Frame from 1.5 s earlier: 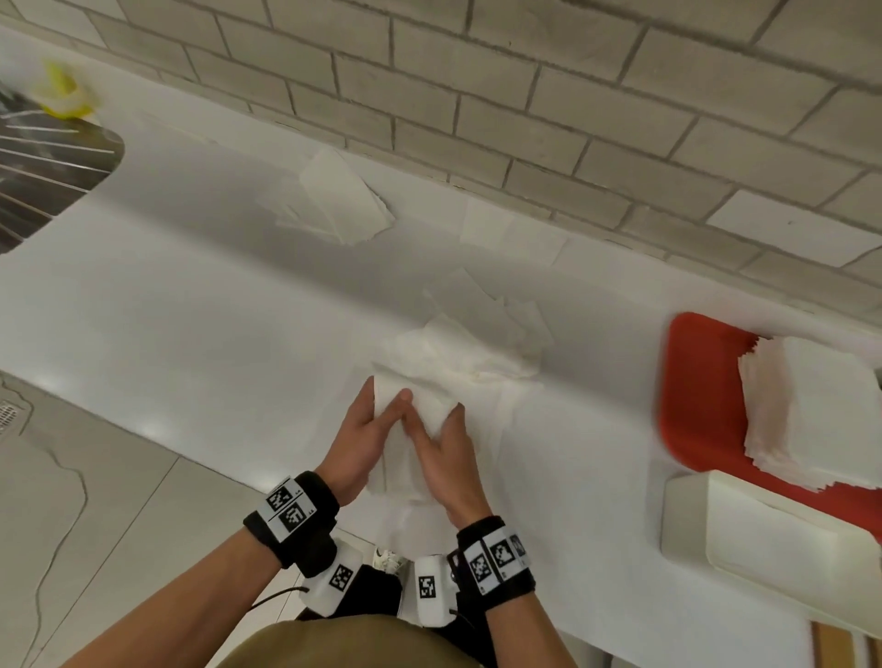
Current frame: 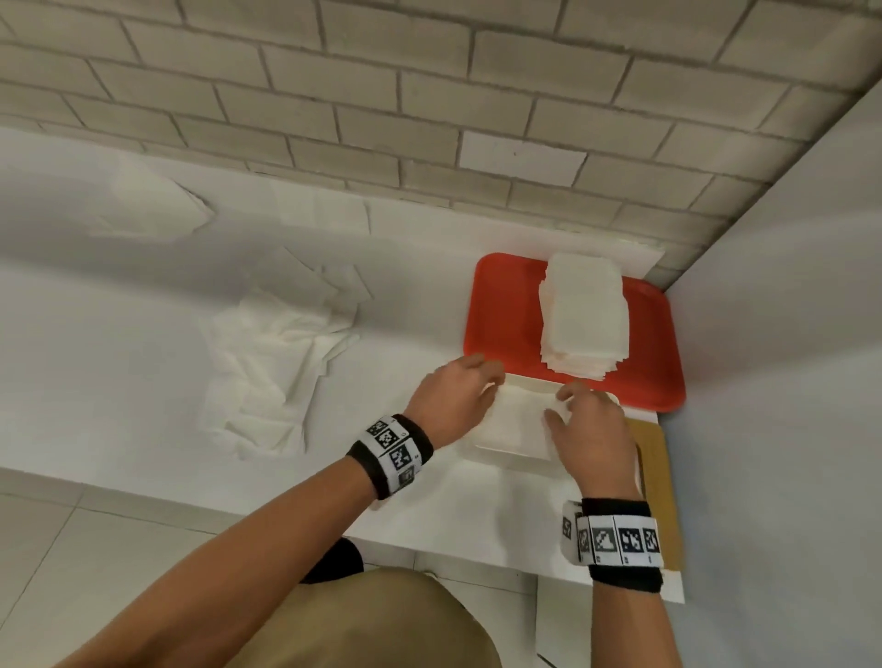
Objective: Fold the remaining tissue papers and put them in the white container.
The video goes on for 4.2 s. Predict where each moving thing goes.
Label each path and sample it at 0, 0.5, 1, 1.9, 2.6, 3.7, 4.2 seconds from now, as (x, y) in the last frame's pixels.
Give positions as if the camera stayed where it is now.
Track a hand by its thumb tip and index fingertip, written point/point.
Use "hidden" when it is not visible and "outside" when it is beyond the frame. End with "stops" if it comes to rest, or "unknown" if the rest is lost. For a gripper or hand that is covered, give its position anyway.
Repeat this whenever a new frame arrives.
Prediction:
white tissue paper: (521, 417) (547, 422) stops
white tissue paper: hidden hidden (285, 292) (312, 321) (292, 323) (234, 291) (262, 258)
left hand: (489, 387)/(496, 384) (301, 363)/(262, 333) (247, 367)/(242, 384) (297, 334)/(288, 300) (282, 327)/(283, 334) (220, 284)/(225, 281) (252, 269)/(258, 266)
right hand: (549, 413)/(560, 402) (327, 332)/(336, 331) (303, 302)/(334, 277) (345, 345)/(368, 348) (291, 296)/(313, 279) (329, 300)/(365, 302) (275, 242)/(282, 228)

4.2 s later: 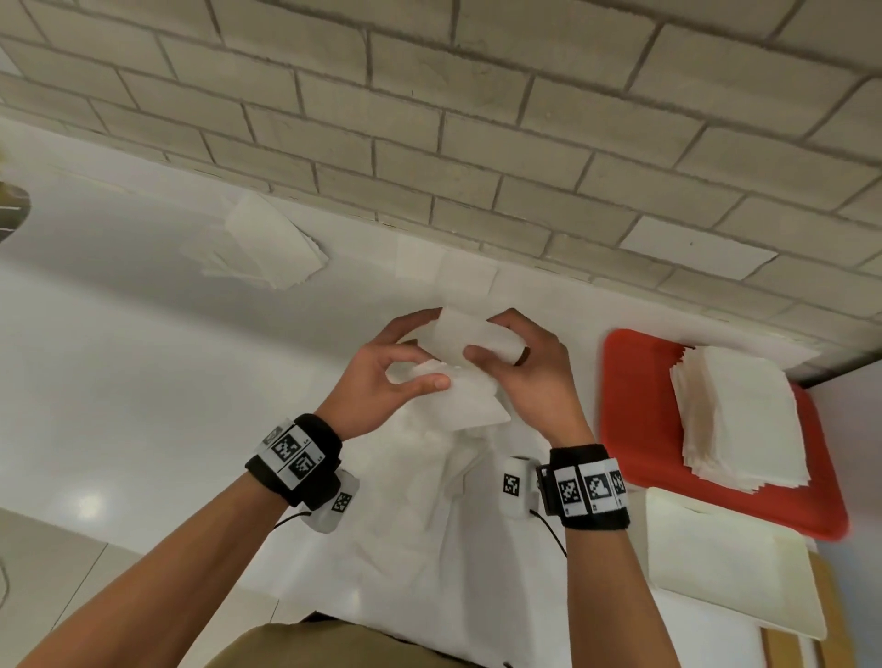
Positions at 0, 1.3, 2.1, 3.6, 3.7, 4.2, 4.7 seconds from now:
white tissue paper: (462, 369) outside (723, 562) stops
white tissue paper: hidden hidden hidden (474, 429) (478, 425) (489, 394) (473, 426)
left hand: (445, 377)/(445, 369) (799, 582)/(769, 555) (659, 507)/(654, 487) (447, 404)/(428, 413) (442, 407)/(419, 416) (444, 351)/(434, 350) (445, 345)/(475, 353)
right hand: (469, 347)/(479, 332) outside (757, 569)/(807, 569) (505, 441)/(517, 437) (510, 445)/(526, 450) (530, 427)/(548, 424) (467, 417)/(489, 396)

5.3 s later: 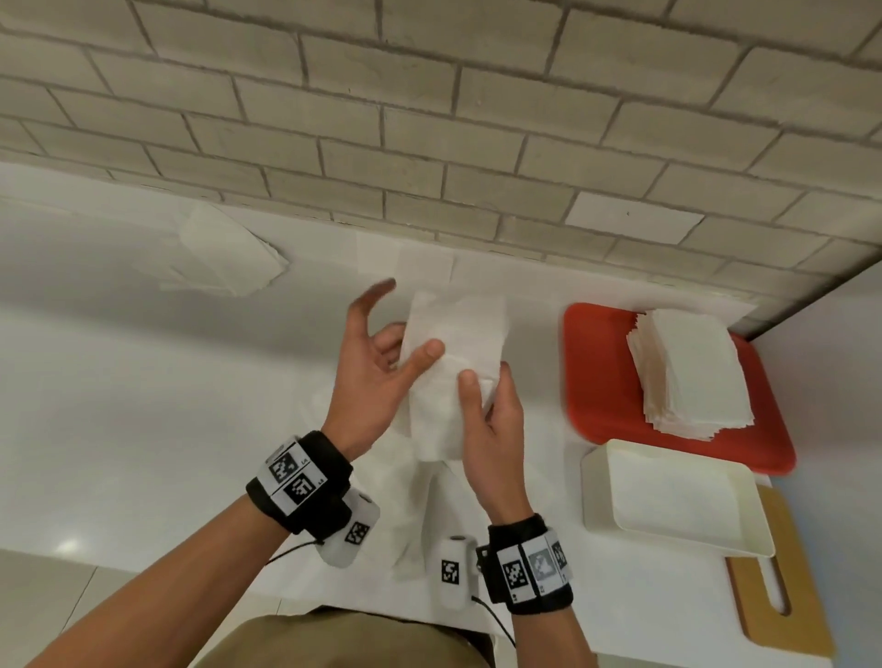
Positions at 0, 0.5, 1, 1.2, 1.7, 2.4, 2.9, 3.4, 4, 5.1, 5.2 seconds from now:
white tissue paper: (452, 372) (409, 441) (404, 446) (400, 452) (400, 454) (412, 442) (411, 416) (439, 408) (564, 422) (682, 496) (682, 496)
left hand: (437, 345)/(404, 296) (377, 402)/(402, 420) (380, 413)/(397, 424) (374, 411)/(392, 422) (378, 415)/(390, 417) (384, 401)/(413, 408) (381, 381)/(402, 382) (399, 368)/(428, 368) (569, 412)/(576, 405) (447, 438)/(411, 428) (412, 454)/(347, 437)
right hand: (470, 372)/(463, 367) (439, 433)/(449, 441) (441, 450)/(453, 453) (461, 451)/(504, 421) (457, 452)/(474, 432) (415, 399)/(431, 376) (426, 381)/(458, 373) (478, 404)/(487, 418) (592, 436)/(618, 429) (611, 486)/(622, 486) (538, 479)/(549, 476)

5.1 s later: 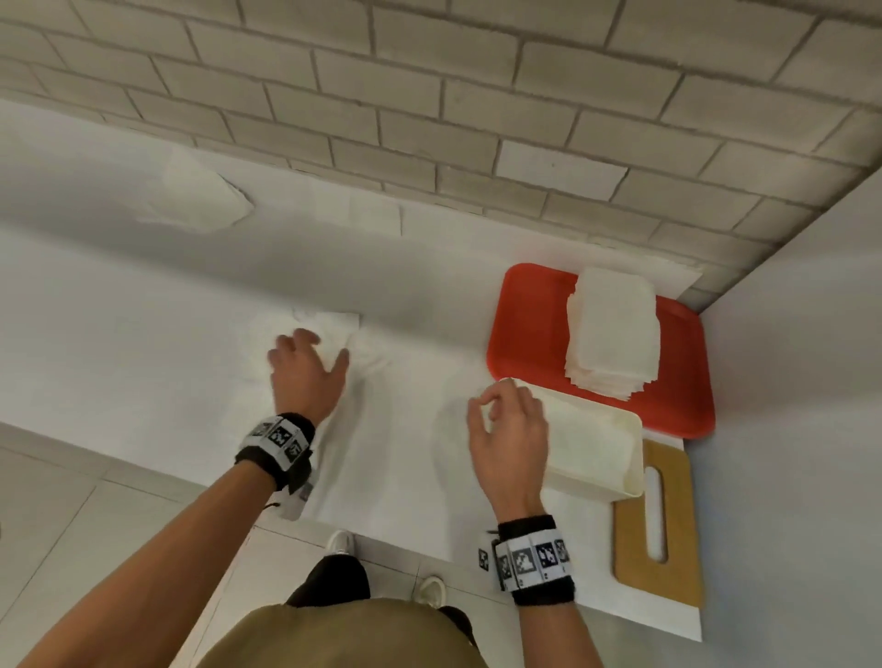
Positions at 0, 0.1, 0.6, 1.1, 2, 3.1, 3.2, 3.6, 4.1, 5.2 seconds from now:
white tissue paper: hidden hidden (296, 358) (313, 343) (324, 325) (388, 365) (377, 365) (303, 323) (316, 274) (572, 436)
left hand: (347, 359)/(316, 347) (321, 374)/(265, 353) (286, 373)/(266, 341) (288, 307)/(284, 283) (275, 253)/(284, 274) (293, 363)/(273, 338) (291, 362)/(280, 346) (288, 270)/(285, 272) (271, 202)/(321, 221) (500, 411)/(533, 388)
right hand: (475, 405)/(483, 404) (408, 393)/(417, 390) (302, 359)/(313, 349) (328, 324)/(336, 329) (351, 288)/(350, 296) (402, 337)/(395, 336) (390, 336)/(385, 336) (321, 310)/(325, 298) (343, 259)/(338, 267) (609, 452)/(639, 438)

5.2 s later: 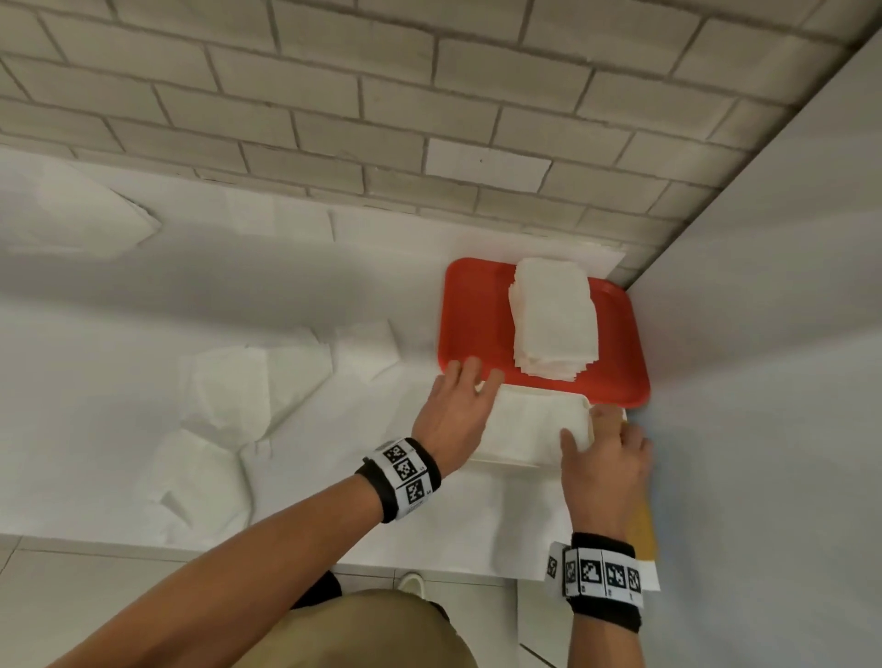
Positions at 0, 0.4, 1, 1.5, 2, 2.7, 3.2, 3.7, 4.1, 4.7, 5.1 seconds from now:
white tissue paper: (365, 350) (365, 350) (349, 351) (347, 332) (285, 362) (349, 381) (303, 410) (232, 340) (295, 342) (416, 373) (455, 408)
left hand: (460, 414)/(490, 387) (471, 416)/(492, 412) (298, 390)/(278, 352) (282, 390)/(279, 363) (247, 320)/(265, 335) (231, 403)/(212, 369) (230, 369)/(227, 363) (179, 288)/(192, 278) (219, 357)/(210, 249) (347, 316)/(378, 336) (425, 374)/(446, 371)
right hand: (567, 437)/(592, 419) (518, 443)/(538, 408) (379, 371)/(361, 341) (356, 341)/(353, 339) (296, 344)/(295, 347) (364, 348)/(361, 361) (290, 386)/(302, 376) (220, 330)/(227, 328) (306, 316)/(301, 307) (444, 342)/(440, 326) (495, 373)/(485, 364)

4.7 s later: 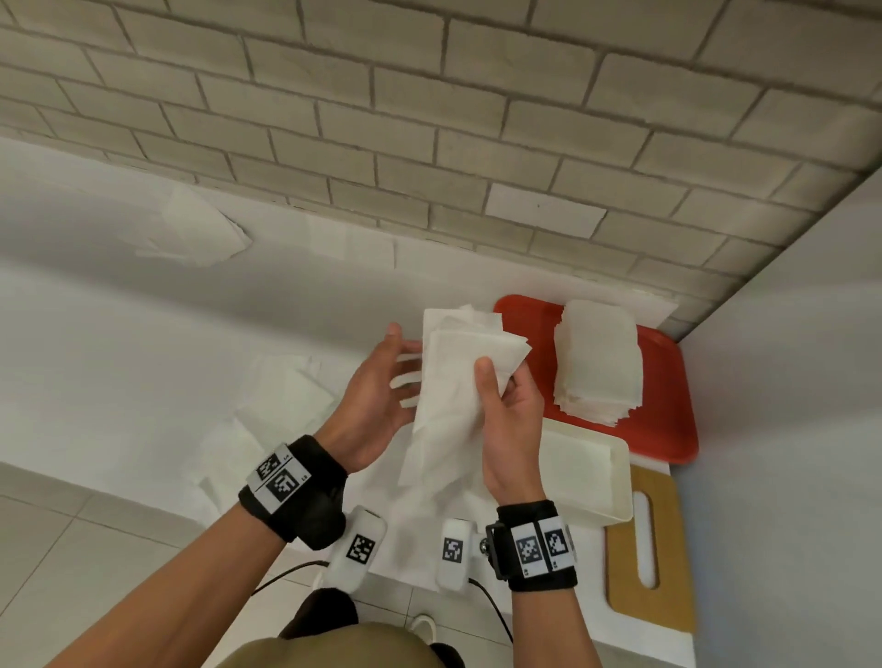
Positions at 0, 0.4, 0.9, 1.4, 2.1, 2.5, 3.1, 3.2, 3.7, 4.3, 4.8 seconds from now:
white tissue paper: (458, 393) (488, 431) (515, 419) (567, 435) (546, 466) (581, 473) stops
white tissue paper: hidden (294, 401) (294, 401) (294, 401) (294, 401) (294, 401) (310, 371) (317, 372) (314, 380) (320, 391) (318, 348)
white tissue paper: hidden (244, 469) (244, 469) (244, 469) (244, 469) (244, 469) (244, 469) (244, 469) (239, 414) (183, 341) (257, 390)
left hand: (404, 328)/(427, 351) (467, 392)/(486, 393) (546, 429)/(538, 400) (562, 450)/(560, 426) (533, 468)/(540, 446) (394, 410)/(400, 404) (295, 422)/(278, 373) (282, 424)/(264, 380) (235, 449)/(233, 431) (210, 318)/(201, 318) (220, 373)/(216, 377)
right hand: (488, 363)/(485, 348) (534, 398)/(525, 390) (571, 396)/(565, 385) (625, 428)/(632, 414) (576, 470)/(589, 452) (510, 435)/(512, 421) (294, 412)/(299, 380) (296, 411)/(313, 383) (302, 413)/(311, 393) (308, 425)/(323, 411) (333, 327)/(333, 334)

